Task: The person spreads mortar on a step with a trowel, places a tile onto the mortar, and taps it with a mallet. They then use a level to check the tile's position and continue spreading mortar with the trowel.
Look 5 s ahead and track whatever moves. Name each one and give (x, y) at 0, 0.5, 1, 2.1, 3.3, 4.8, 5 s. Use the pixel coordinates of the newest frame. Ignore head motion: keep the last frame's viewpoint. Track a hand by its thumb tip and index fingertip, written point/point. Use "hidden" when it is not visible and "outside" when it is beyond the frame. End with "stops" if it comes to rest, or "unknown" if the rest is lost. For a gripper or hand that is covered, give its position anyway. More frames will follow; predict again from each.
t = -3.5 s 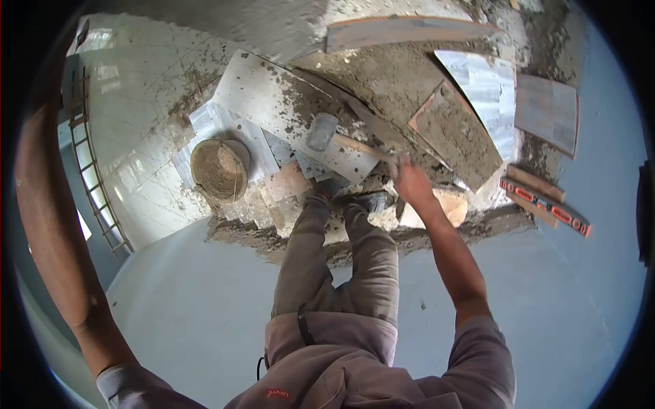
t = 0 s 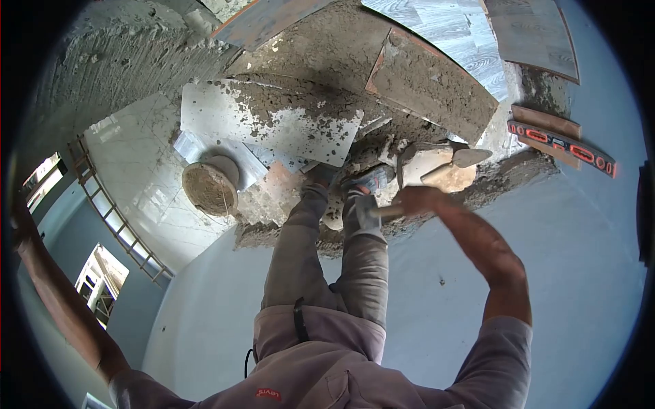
rubber mallet with wooden handle: (381, 212) (395, 178) (401, 148) (392, 195) (429, 162) (377, 62) (377, 62)
right hand: (410, 209)/(398, 201) (419, 192)/(413, 174) (427, 175)/(420, 165) (416, 197)/(411, 182) (432, 197)/(438, 181) (448, 152)/(450, 147) (495, 174)/(494, 177)

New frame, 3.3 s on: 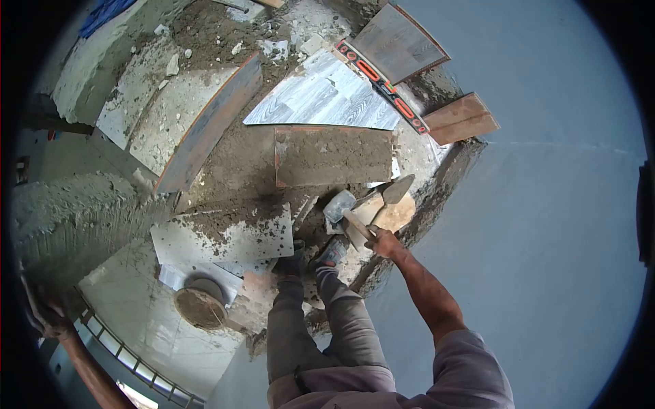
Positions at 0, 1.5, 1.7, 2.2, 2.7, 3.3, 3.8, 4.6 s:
rubber mallet with wooden handle: (351, 218) (270, 162) stops
orange and black spirit level: (383, 86) (383, 86) (383, 86) (391, 96) (404, 89) (502, 174) (434, 365) hidden
right hand: (366, 244)/(366, 228) (355, 203)/(356, 197) (417, 192)/(418, 195) (415, 126)/(419, 120) (441, 128)/(436, 123) (477, 287)/(473, 264) (446, 355)/(434, 355) outside/(437, 358)

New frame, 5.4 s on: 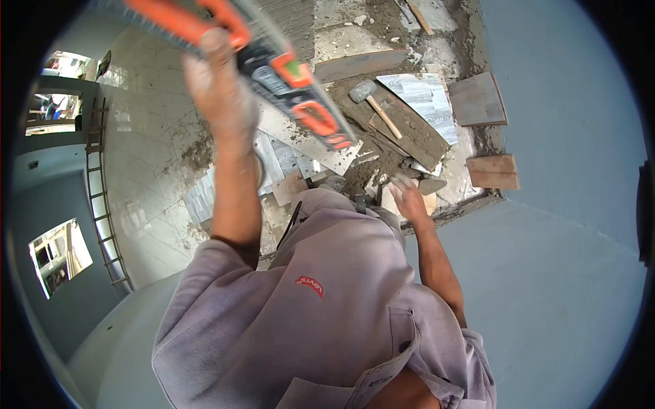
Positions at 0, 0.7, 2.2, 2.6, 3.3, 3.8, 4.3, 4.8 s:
orange and black spirit level: (261, 66) (287, 159) (285, 143) (277, 139) (282, 144) (288, 137) stops
steel trowel with wooden handle: (426, 188) (426, 188) (395, 186) (320, 136) (339, 148) (349, 133) (361, 145) (361, 145)
left hand: (210, 41)/(217, 25) (260, 145)/(262, 146) (285, 126)/(276, 129) (277, 132)/(272, 132) (289, 134)/(270, 135) (297, 134)/(281, 131) (380, 111)/(373, 101) (375, 106)/(370, 100)
right hand: (393, 188)/(395, 177) (356, 195)/(362, 183) (390, 203)/(395, 205) (326, 154)/(326, 150) (354, 162)/(352, 154) (353, 148)/(354, 142) (435, 177)/(433, 177) (433, 170)/(432, 170)

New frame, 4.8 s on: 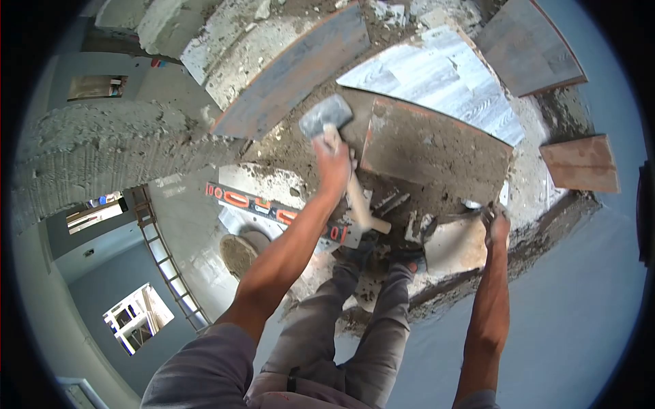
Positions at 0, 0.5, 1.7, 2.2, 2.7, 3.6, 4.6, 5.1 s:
rubber mallet with wooden handle: (335, 143) (196, 35) (225, 29) stops
steel trowel with wooden handle: (363, 219) (363, 219) (363, 219) hidden hidden (370, 216) (449, 243) (443, 177)
mortar-coated rectangular tile: (435, 153) (435, 153) (435, 160) (423, 193) (326, 234) (274, 184) (288, 184) (302, 164)
left hand: (344, 145)/(331, 136) (203, 24)/(195, 10) (359, 137)/(355, 138) (343, 185)/(349, 177) (240, 276)/(250, 252) (216, 238)/(220, 215) (240, 210)/(249, 188) (240, 197)/(258, 177)
right hand: (496, 205)/(493, 202) (495, 204)/(492, 201) (501, 209)/(497, 198) (499, 237)/(496, 227) (427, 226)/(426, 213) (386, 251)/(390, 233) (427, 283)/(439, 272) (444, 218)/(457, 199)

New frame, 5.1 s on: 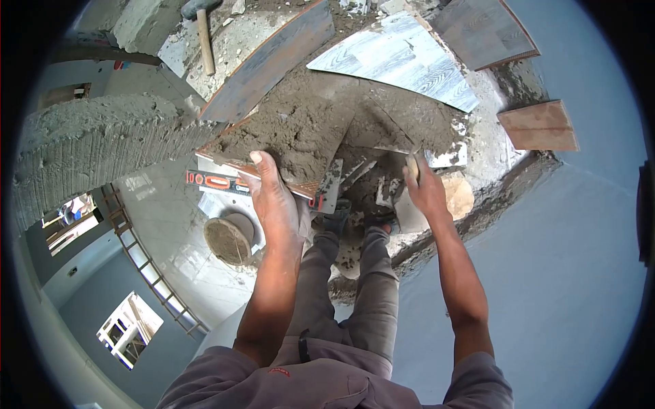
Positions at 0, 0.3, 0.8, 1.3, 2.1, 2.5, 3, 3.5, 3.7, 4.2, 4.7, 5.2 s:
steel trowel with wooden handle: (403, 138) (389, 101) (375, 106) (377, 109) (377, 109) (377, 109) (377, 109) (377, 109) (377, 109) (374, 107) (355, 135) (327, 143)
mortar-coated rectangular tile: (289, 133) (288, 134) (302, 129) (312, 124) (319, 122) (326, 124) (333, 124) (332, 123) (329, 122) (323, 120) (278, 131) (268, 122)
pale blue-white wood-grain cut tile: (397, 59) (397, 59) (397, 59) (397, 63) (507, 131) (516, 148) (520, 138) (532, 130) (530, 127) stops
left hand: (253, 152)/(257, 143) (252, 152)/(258, 143) (253, 152)/(256, 146) (257, 147)/(256, 141) (259, 134)/(254, 133) (263, 132)/(260, 129) (266, 129)/(261, 125) (271, 127)/(262, 121) (269, 128)/(266, 120) (270, 125)/(275, 118) (238, 143)/(255, 132) (228, 151)/(260, 122)
right hand: (407, 171)/(417, 155) (396, 139)/(404, 128) (405, 103)/(410, 97) (467, 97)/(463, 97) (538, 199)/(534, 189) (527, 195)/(525, 187) (547, 167)/(542, 165) (571, 143)/(564, 142) (568, 141)/(557, 139) (394, 126)/(395, 114) (405, 201)/(406, 169) (377, 192)/(375, 166)

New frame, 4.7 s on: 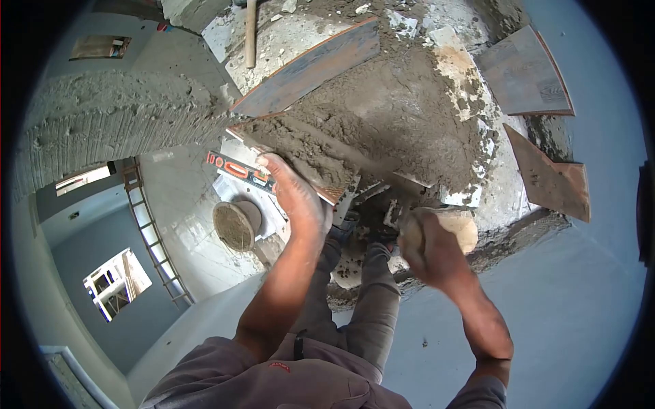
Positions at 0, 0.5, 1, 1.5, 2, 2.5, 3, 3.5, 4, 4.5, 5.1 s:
steel trowel with wooden handle: (374, 172) (347, 169) (354, 134) (388, 144) (406, 121) (376, 145) (348, 159) (332, 152) (332, 130) (330, 136) (354, 124)
mortar-coated rectangular tile: (304, 150) (296, 140) (311, 141) (311, 150) (310, 147) (312, 146) (294, 147) (291, 150) (290, 144) (291, 146) (297, 145)
left hand: (264, 157)/(283, 143) (255, 162)/(289, 136) (255, 160)/(288, 140) (255, 159)/(278, 143) (262, 153)/(273, 137) (261, 156)/(272, 137) (240, 141)/(250, 113) (225, 137)/(252, 117) (223, 134)/(255, 118) (217, 144)/(253, 113) (245, 126)/(238, 124)
right hand: (406, 241)/(414, 211) (384, 224)/(387, 199) (380, 179)/(382, 163) (394, 170)/(396, 164) (404, 170)/(415, 155) (388, 180)/(395, 165) (366, 208)/(375, 188) (351, 192)/(359, 174) (352, 163)/(363, 159) (356, 178)/(360, 169) (367, 144)/(376, 146)

